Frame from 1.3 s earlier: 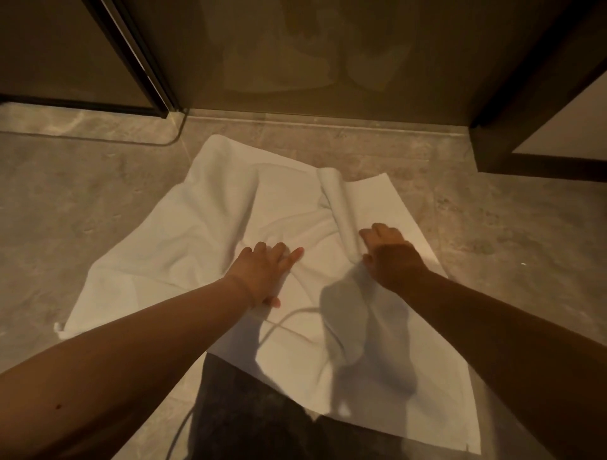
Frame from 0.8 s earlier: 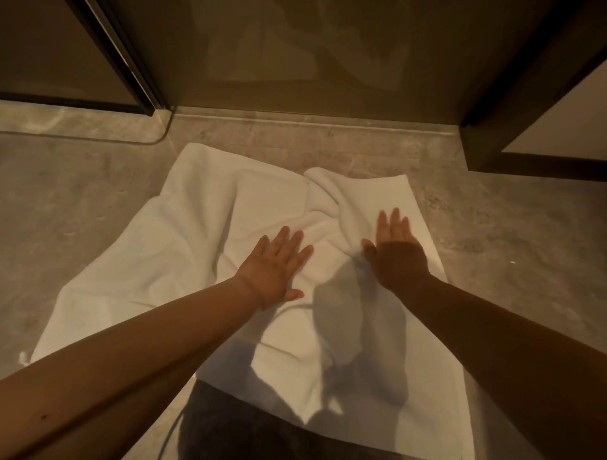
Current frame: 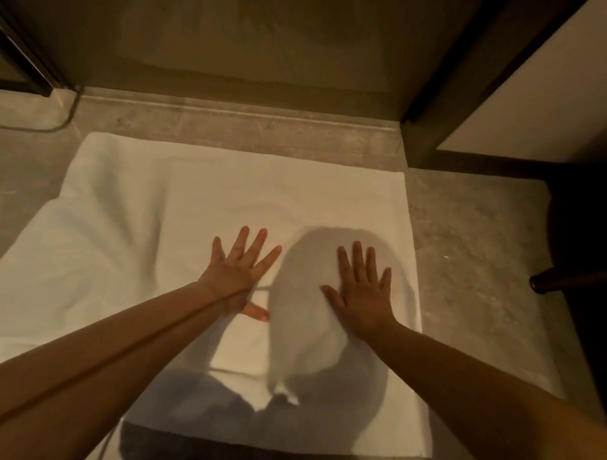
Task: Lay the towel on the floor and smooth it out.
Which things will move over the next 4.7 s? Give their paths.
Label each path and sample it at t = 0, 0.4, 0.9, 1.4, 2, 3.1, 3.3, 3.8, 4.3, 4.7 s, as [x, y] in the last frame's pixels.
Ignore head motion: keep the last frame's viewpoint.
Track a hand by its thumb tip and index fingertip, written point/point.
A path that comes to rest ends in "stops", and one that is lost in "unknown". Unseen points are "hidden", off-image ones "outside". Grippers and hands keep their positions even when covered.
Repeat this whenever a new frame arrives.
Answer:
white towel: [213, 285] [210, 273] [209, 279] [227, 287] [247, 284] [251, 290] [257, 290] [252, 291] [254, 287] [240, 278]
left hand: [273, 314]/[275, 244] [297, 324]/[301, 259] [287, 329]/[293, 266] [174, 241]/[160, 196] [110, 238]/[94, 196] [119, 232]/[124, 200] [129, 231]/[125, 206] [58, 190]/[34, 156] [136, 262]/[107, 220] [135, 237]/[106, 197]
right hand: [324, 283]/[344, 246] [340, 284]/[361, 245] [372, 304]/[398, 270] [211, 270]/[224, 223] [220, 286]/[235, 238] [219, 286]/[236, 239] [220, 286]/[236, 240] [220, 286]/[235, 239] [216, 287]/[233, 240] [213, 288]/[228, 241]

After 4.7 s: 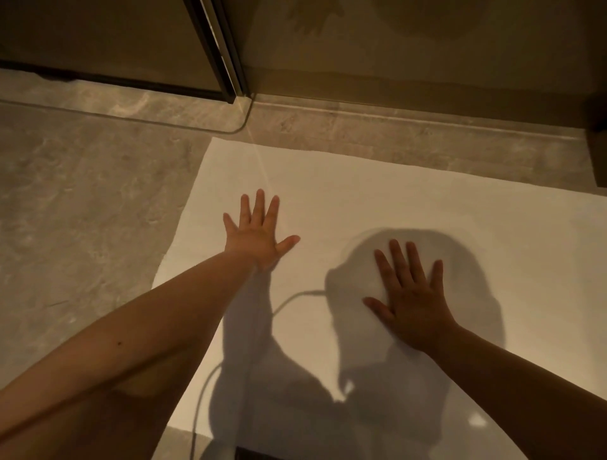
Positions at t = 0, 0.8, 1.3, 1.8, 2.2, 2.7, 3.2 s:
white towel: [394, 289] [386, 288] [386, 289] [376, 289] [380, 289] [384, 290] [388, 288]
left hand: [295, 234]/[274, 195] [318, 287]/[314, 244] [325, 289]/[320, 245] [353, 307]/[347, 260] [358, 311]/[351, 259] [360, 314]/[354, 262] [362, 312]/[356, 260]
right hand: [368, 295]/[382, 249] [411, 307]/[432, 262] [431, 307]/[447, 260] [433, 310]/[457, 266] [437, 313]/[459, 266] [439, 314]/[462, 268] [441, 311]/[464, 265]

